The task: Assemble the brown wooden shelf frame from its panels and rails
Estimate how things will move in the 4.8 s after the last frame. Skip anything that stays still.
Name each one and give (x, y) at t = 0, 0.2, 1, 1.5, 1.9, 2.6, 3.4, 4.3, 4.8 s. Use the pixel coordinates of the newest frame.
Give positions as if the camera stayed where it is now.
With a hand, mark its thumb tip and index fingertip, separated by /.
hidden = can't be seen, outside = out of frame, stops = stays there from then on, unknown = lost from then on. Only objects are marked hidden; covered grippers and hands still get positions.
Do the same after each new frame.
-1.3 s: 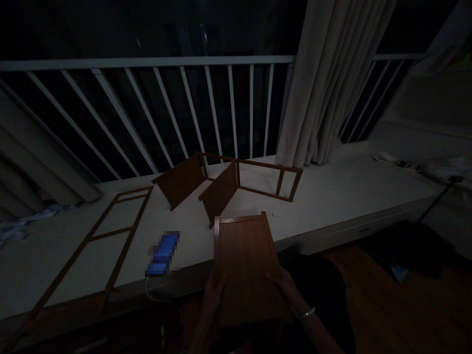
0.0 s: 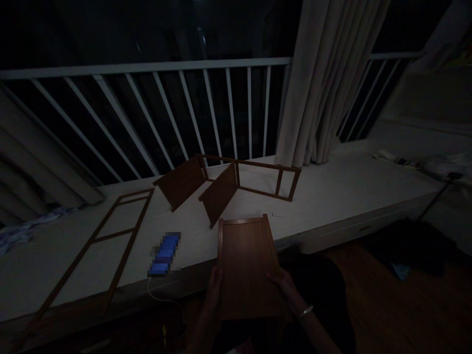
brown wooden shelf panel: (248, 265) (248, 265) (249, 265) (248, 264) (248, 264) (249, 265) (247, 267) (231, 233) (246, 277)
left hand: (220, 270)/(219, 265) (220, 271)/(218, 265) (221, 270)/(220, 265) (221, 269)/(221, 264) (222, 269)/(222, 265) (222, 268)/(226, 263) (262, 333)/(263, 291) (213, 259)/(208, 254) (216, 275)/(217, 272)
right hand: (272, 274)/(268, 266) (271, 275)/(269, 266) (272, 275)/(268, 267) (272, 275)/(268, 267) (271, 275)/(269, 267) (271, 275)/(266, 269) (270, 274)/(264, 272) (295, 235)/(292, 230) (284, 252)/(275, 253)

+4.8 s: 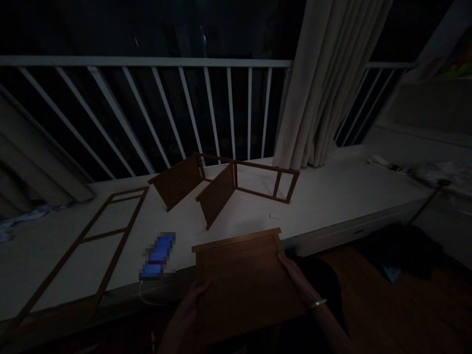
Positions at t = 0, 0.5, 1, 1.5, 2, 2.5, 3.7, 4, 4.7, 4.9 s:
brown wooden shelf panel: (244, 281) (244, 278) (244, 276) (243, 278) (243, 278) (243, 279) (240, 265) stops
left hand: (213, 279)/(214, 275) (214, 274)/(215, 272) (216, 275)/(216, 270) (216, 275)/(216, 272) (214, 272)/(217, 271) (216, 274)/(216, 272) (215, 256)/(212, 252) (216, 257)/(213, 253) (215, 259)/(214, 255) (215, 261)/(214, 256)
right hand: (283, 256)/(273, 257) (278, 259)/(271, 259) (276, 257)/(270, 257) (274, 262)/(270, 260) (274, 263)/(269, 261) (274, 263)/(270, 262) (270, 252)/(267, 251) stops

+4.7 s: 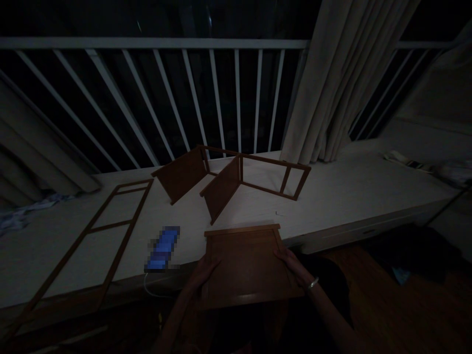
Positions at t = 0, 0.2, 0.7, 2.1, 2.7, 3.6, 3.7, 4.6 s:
left hand: (219, 257)/(218, 252) (219, 260)/(218, 254) (218, 259)/(219, 254) (209, 263)/(211, 265) (208, 264)/(209, 262) (201, 269)/(205, 255) (202, 271)/(205, 256) (205, 264)/(207, 256)
right hand: (278, 252)/(273, 248) (278, 252)/(273, 248) (278, 252)/(272, 249) (282, 252)/(276, 251) (283, 252)/(278, 250) (296, 261)/(291, 248) (296, 262)/(292, 247) (289, 256)/(284, 248)

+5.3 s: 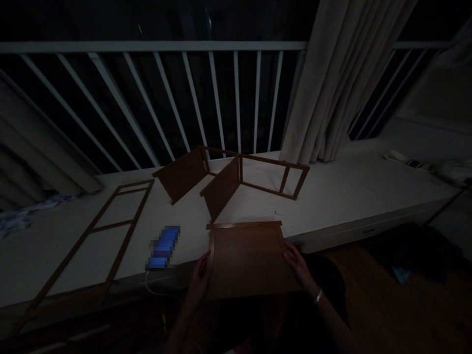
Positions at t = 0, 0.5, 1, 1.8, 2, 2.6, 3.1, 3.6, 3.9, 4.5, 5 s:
left hand: (211, 266)/(209, 253) (211, 267)/(209, 255) (210, 269)/(208, 255) (208, 270)/(207, 257) (208, 270)/(206, 256) (207, 269)/(206, 259) (218, 279)/(210, 260) stops
right hand: (290, 256)/(286, 243) (290, 255)/(288, 242) (289, 256)/(286, 245) (288, 256)/(284, 245) (288, 255)/(284, 245) (286, 257)/(282, 250) (282, 264)/(278, 253) (282, 263)/(277, 254) stops

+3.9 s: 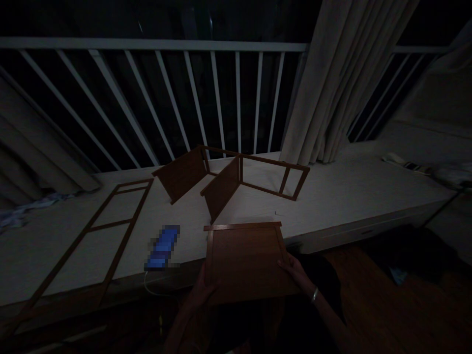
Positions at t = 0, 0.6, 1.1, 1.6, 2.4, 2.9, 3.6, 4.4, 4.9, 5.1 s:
left hand: (220, 279)/(211, 258) (217, 280)/(207, 259) (219, 280)/(210, 258) (218, 277)/(209, 257) (219, 278)/(210, 259) (219, 278)/(211, 259) (175, 253)/(171, 247) (147, 248)/(148, 246) stops

